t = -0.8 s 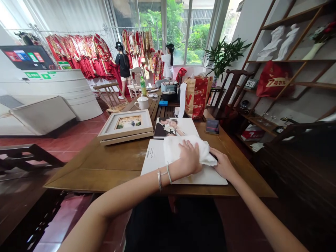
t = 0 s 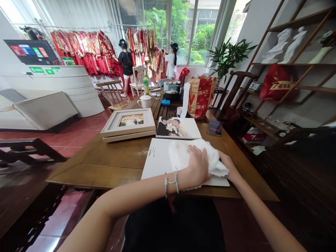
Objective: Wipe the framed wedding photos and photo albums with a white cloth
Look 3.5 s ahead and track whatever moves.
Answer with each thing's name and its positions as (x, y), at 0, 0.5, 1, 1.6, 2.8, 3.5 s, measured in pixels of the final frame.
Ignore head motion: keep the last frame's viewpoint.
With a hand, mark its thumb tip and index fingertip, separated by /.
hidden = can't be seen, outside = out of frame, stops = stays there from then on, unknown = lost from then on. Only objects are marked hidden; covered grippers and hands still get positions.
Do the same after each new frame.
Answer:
white cleaning cloth: (196, 160) (200, 177) (188, 159) (182, 150) (179, 153) (171, 147)
left hand: (209, 174)/(205, 148) (213, 202)/(211, 167) (200, 178)/(201, 154) (193, 162)/(192, 144) (186, 170)/(191, 151) (177, 160)/(181, 144)

